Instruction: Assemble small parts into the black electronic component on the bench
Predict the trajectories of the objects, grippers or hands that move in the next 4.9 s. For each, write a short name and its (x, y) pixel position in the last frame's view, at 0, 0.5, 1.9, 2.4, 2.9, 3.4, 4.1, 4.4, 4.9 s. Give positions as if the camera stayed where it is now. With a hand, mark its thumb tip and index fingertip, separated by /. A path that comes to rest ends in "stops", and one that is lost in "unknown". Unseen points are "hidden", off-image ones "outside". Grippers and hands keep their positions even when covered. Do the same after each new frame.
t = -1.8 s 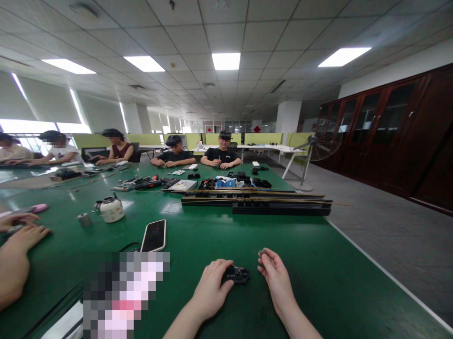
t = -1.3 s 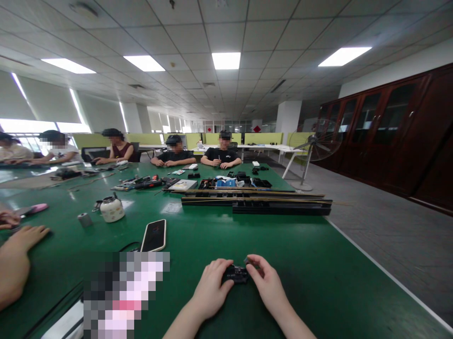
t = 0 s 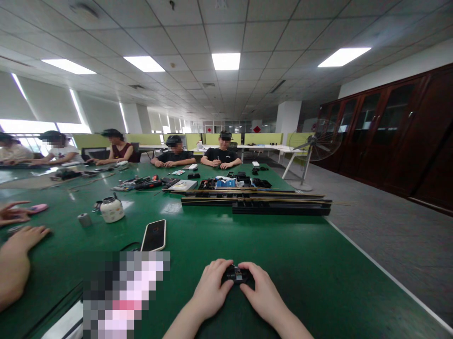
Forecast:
small gray scroll wheel: (237, 270) (237, 270) (237, 270) (237, 270) (240, 269) (245, 265) (251, 257) (254, 254) (256, 254)
right hand: (246, 286)/(238, 269) (246, 286)/(238, 269) (244, 284)/(238, 276) (243, 283)/(238, 277) (244, 279)/(240, 272) (246, 269)/(244, 262) (252, 260)/(254, 255) (254, 257)/(256, 254) (256, 256)/(258, 251)

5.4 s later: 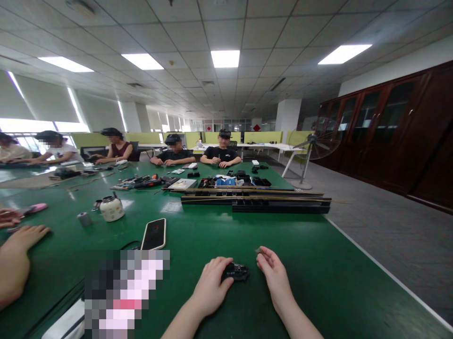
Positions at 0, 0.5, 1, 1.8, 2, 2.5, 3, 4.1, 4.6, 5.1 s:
small gray scroll wheel: (258, 250) (259, 250) (259, 250) (249, 254) (245, 259) (237, 268) stops
right hand: (258, 253)/(259, 249) (260, 252)/(261, 248) (259, 253)/(262, 248) (250, 258)/(250, 253) (247, 263)/(245, 256) (243, 281)/(237, 274) (246, 284)/(239, 263) (246, 283)/(239, 263) (252, 281)/(242, 261) (255, 275)/(246, 256)

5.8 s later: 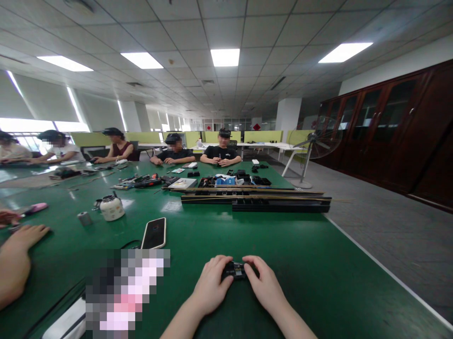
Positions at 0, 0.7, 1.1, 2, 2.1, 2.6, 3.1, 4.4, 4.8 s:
small gray scroll wheel: (238, 266) (237, 267) (238, 266) (248, 256) (250, 255) (255, 250) (259, 249) (259, 249) (255, 250)
right hand: (247, 265)/(242, 261) (243, 280)/(238, 272) (243, 274)/(240, 267) (248, 260)/(249, 255) (249, 258)/(250, 254) (256, 253)/(256, 246) (261, 250)/(260, 245) (260, 250)/(261, 245) (255, 254)/(256, 248)

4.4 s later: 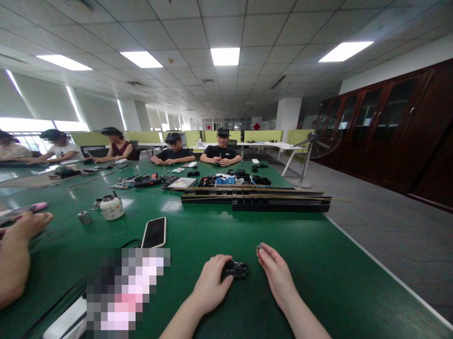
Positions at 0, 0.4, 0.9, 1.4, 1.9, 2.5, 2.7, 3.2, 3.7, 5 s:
small gray scroll wheel: (258, 249) (254, 249) (241, 260) (237, 266) stops
right hand: (260, 249)/(260, 244) (255, 253)/(256, 247) (245, 266)/(242, 258) (241, 280)/(235, 270) (243, 274)/(238, 265) (242, 277)/(237, 276) (242, 278)/(238, 280) (253, 280)/(243, 264) (254, 279)/(242, 265) (253, 275)/(243, 262)

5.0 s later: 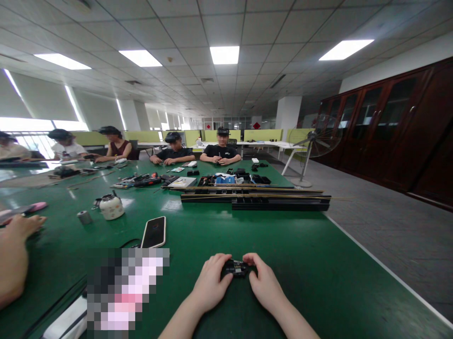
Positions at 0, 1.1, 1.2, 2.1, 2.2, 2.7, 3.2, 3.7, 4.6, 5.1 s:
small gray scroll wheel: (238, 264) (238, 264) (238, 264) (237, 265) (236, 265) (237, 264) (244, 259) (248, 254) (252, 251) (252, 250)
right hand: (253, 274)/(243, 261) (255, 273)/(245, 257) (255, 273)/(246, 256) (242, 271)/(238, 262) (240, 278)/(236, 267) (242, 274)/(238, 268) (247, 263)/(244, 259) (250, 258)/(249, 251) (254, 252)/(253, 248) (254, 252)/(253, 248)

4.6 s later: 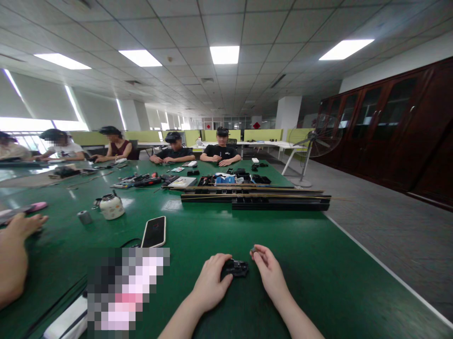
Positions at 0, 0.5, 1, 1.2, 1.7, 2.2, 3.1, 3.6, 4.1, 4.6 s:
small gray scroll wheel: (252, 250) (253, 250) (253, 250) (253, 250) (253, 250) (253, 250) (237, 265) stops

